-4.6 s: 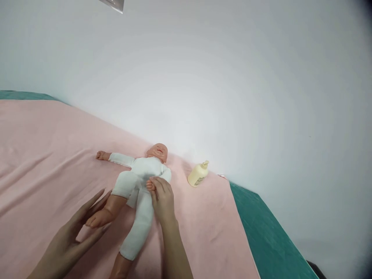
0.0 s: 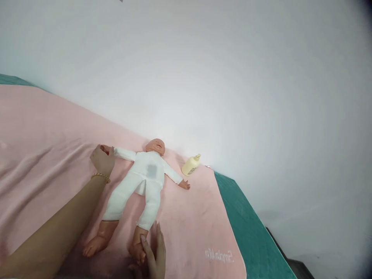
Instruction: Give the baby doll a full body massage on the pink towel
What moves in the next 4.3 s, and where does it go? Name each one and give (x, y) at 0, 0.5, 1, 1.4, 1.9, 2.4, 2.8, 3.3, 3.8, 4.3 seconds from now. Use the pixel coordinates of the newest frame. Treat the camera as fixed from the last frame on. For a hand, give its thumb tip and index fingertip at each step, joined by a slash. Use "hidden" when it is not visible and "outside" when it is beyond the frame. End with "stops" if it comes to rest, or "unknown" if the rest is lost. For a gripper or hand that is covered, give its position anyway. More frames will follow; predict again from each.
right hand: (133, 262)/(142, 239) (148, 238)/(154, 217) (162, 196)/(167, 179) (160, 199)/(166, 183) (146, 234)/(154, 219) (138, 236)/(148, 212) (155, 220)/(164, 201) (158, 198)/(164, 183) (156, 227)/(165, 206) (144, 244)/(151, 225)

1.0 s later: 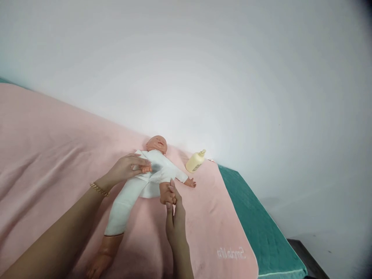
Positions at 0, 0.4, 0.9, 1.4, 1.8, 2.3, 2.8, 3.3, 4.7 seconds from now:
left hand: (148, 169)/(150, 166) (147, 165)/(149, 161) (110, 145)/(105, 139) (107, 146)/(104, 143) (126, 148)/(122, 142) (144, 161)/(144, 159) (118, 145)/(115, 141) (105, 148)/(105, 148) (146, 161)/(146, 157)
right hand: (169, 202)/(174, 182) (168, 206)/(172, 187) (156, 246)/(163, 228) (146, 248)/(155, 219) (163, 228)/(172, 207) (165, 204)/(170, 187) (165, 235)/(173, 212) (154, 254)/(159, 231) (165, 210)/(168, 192)

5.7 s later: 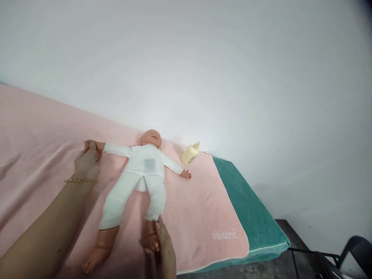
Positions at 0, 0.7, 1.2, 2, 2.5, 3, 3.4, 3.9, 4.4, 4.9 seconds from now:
left hand: (94, 144)/(96, 144) (127, 147)/(123, 141) (140, 160)/(141, 156) (98, 142)/(98, 140) unknown
right hand: (147, 247)/(157, 226) (159, 217)/(166, 197) (158, 196)/(160, 178) (149, 252)/(153, 229) (149, 251)/(149, 234) (162, 205)/(165, 187) (161, 200)/(161, 184) (150, 247)/(152, 230) (147, 247)/(146, 236) (156, 206)/(159, 190)

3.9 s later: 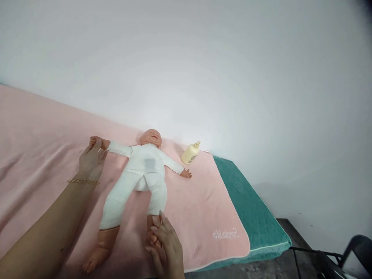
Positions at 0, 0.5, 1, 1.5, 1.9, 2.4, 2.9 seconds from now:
left hand: (101, 140)/(101, 141) (100, 141)/(103, 142) (138, 156)/(138, 151) (138, 154)/(137, 150) (101, 140)/(102, 142) (102, 140)/(102, 141) (140, 161)/(140, 156)
right hand: (150, 246)/(152, 229) (146, 246)/(146, 235) (156, 205)/(158, 189) (156, 205)/(156, 189) (148, 249)/(149, 227) (150, 246)/(148, 232) (163, 208)/(159, 195)

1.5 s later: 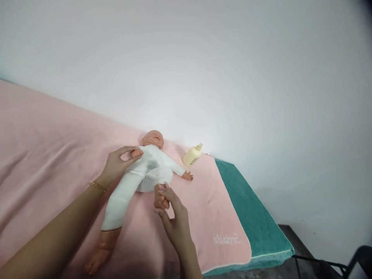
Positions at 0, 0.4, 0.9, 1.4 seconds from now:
left hand: (141, 155)/(140, 151) (104, 140)/(106, 142) (105, 140)/(106, 141) (143, 162)/(143, 158)
right hand: (158, 207)/(159, 191) (150, 253)/(151, 230) (151, 249)/(150, 235) (165, 210)/(162, 198)

